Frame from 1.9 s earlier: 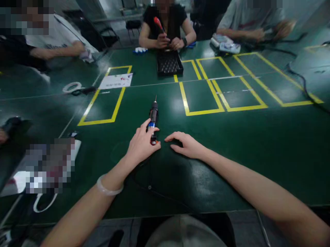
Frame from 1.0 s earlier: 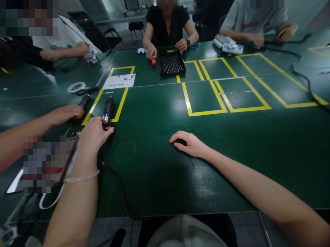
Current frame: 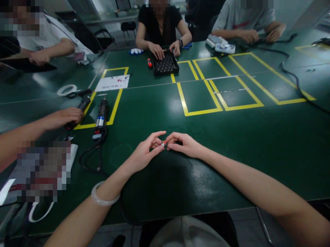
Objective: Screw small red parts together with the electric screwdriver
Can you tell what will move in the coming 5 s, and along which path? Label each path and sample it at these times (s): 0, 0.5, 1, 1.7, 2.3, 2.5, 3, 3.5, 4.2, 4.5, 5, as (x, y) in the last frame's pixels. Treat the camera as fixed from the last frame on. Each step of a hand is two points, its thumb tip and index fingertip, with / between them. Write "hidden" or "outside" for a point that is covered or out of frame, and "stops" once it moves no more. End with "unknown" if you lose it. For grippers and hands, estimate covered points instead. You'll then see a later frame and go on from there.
black electric screwdriver with blue band: (101, 117) (101, 117) (101, 117) (101, 117) (101, 117) (101, 117) (101, 117) (118, 118) (139, 120) (158, 123) (160, 124)
small red switch part: (164, 145) (166, 147) (166, 145) (167, 147) (166, 145) (166, 146) (166, 144) (167, 142) (169, 137) (169, 139) (167, 143)
left hand: (164, 147)/(166, 133) (167, 152)/(167, 139) (166, 149)/(164, 149) (165, 150)/(165, 149) (164, 149)/(163, 151) (164, 150)/(162, 152) (155, 142)/(152, 143) unknown
right hand: (168, 147)/(166, 144) (168, 149)/(169, 145) (168, 153)/(167, 145) (168, 152)/(166, 145) (169, 149)/(166, 145) (169, 149)/(166, 146) (169, 147)/(166, 144) (170, 146)/(167, 142) (173, 141)/(170, 137) (172, 143)/(170, 140) (170, 145)/(168, 144)

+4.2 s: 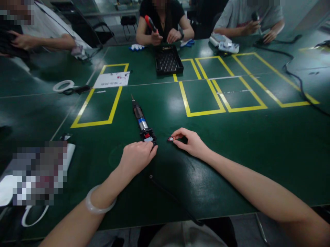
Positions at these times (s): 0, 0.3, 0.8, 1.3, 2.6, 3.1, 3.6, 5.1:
black electric screwdriver with blue band: (141, 120) (161, 125) (164, 125) (163, 126) (96, 117) stops
small red switch part: (171, 139) (171, 141) (169, 144) (164, 145) hidden hidden (143, 132) (168, 148)
left hand: (157, 147)/(149, 150) (167, 159)/(160, 161) (168, 161)/(161, 163) (159, 143)/(157, 137) (108, 131)/(99, 122) unknown
right hand: (175, 142)/(172, 138) (174, 144)/(172, 141) (172, 146)/(171, 145) (172, 149)/(168, 147) (174, 148)/(167, 140) (174, 148)/(167, 141) (173, 147)/(167, 142) (171, 152)/(169, 149)

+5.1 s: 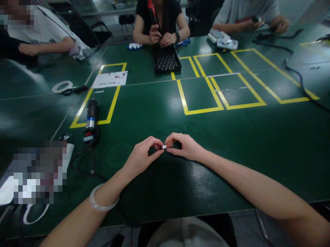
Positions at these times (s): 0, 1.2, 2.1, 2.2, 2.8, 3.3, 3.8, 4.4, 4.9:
black electric screwdriver with blue band: (91, 118) (91, 118) (93, 118) (95, 118) (132, 118) (158, 124) (159, 124) (159, 124) (155, 124)
small red switch part: (164, 147) (164, 148) (166, 144) (166, 144) (166, 141) (168, 141) (166, 143) (162, 144) (155, 144)
left hand: (163, 150)/(163, 147) (163, 150)/(161, 153) (105, 139)/(96, 146) (109, 138)/(100, 147) (147, 142)/(140, 145) (165, 157)/(158, 160) (166, 158)/(158, 161) (162, 147)/(159, 133) (157, 145)/(158, 132)

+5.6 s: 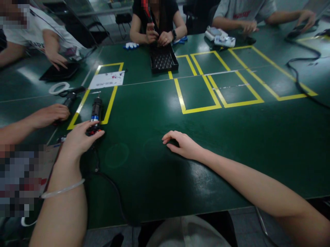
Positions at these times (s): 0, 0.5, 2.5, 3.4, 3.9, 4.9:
black electric screwdriver with blue band: (95, 117) (92, 118) (93, 117) (144, 122) (154, 125) (153, 125)
small red switch part: (99, 132) (96, 131) (165, 142) (166, 138) (164, 144) (155, 145)
left hand: (104, 131)/(98, 123) (101, 132)/(94, 133) (103, 140)/(92, 149) (158, 151)/(151, 155) (164, 158)/(157, 162) (158, 145)/(160, 131)

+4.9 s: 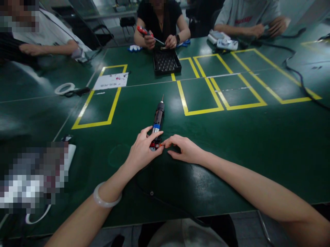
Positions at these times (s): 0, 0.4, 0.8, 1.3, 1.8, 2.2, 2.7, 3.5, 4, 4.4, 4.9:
black electric screwdriver with blue band: (157, 126) (137, 119) (104, 116) (97, 117) (97, 117) (97, 117) (97, 117) (106, 117) (139, 121) (157, 126) (157, 126)
small red switch part: (158, 145) (140, 136) (106, 131) (100, 131) (145, 136) (160, 146) (165, 148) (166, 146) (167, 141) (168, 142) (167, 145)
left hand: (161, 146)/(162, 132) (144, 137)/(141, 125) (112, 131)/(106, 122) (107, 131)/(97, 132) (146, 137)/(148, 130) (160, 149)/(161, 146) (160, 151)/(156, 146) (122, 135)/(116, 142) (155, 147)/(147, 152) (167, 160)/(159, 162) (168, 160)/(159, 163)
right hand: (170, 152)/(167, 150) (172, 148)/(169, 146) (172, 148)/(168, 147) (172, 147)/(169, 148) (171, 146)/(168, 147) (167, 149)/(167, 148) (166, 153)/(166, 150) (167, 149)/(167, 146) (169, 145)/(168, 141) (170, 145)/(170, 143) (171, 147)/(168, 144)

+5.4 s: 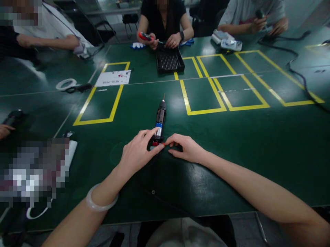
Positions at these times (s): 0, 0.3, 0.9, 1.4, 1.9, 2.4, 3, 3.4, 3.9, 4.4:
black electric screwdriver with blue band: (159, 125) (159, 125) (122, 114) (94, 114) (95, 114) (95, 114) (95, 114) (95, 114) (95, 114) (108, 115)
small red switch part: (161, 143) (158, 144) (123, 130) (96, 128) (99, 120) (159, 142) (166, 149) (167, 146) stops
left hand: (161, 144)/(156, 130) (161, 145)/(160, 129) (128, 130)/(122, 118) (102, 128)/(88, 123) (108, 123)/(106, 121) (160, 146)/(159, 141) (165, 152)/(166, 150) (141, 135)/(137, 133) (99, 135)/(88, 141) (129, 132)/(120, 137)

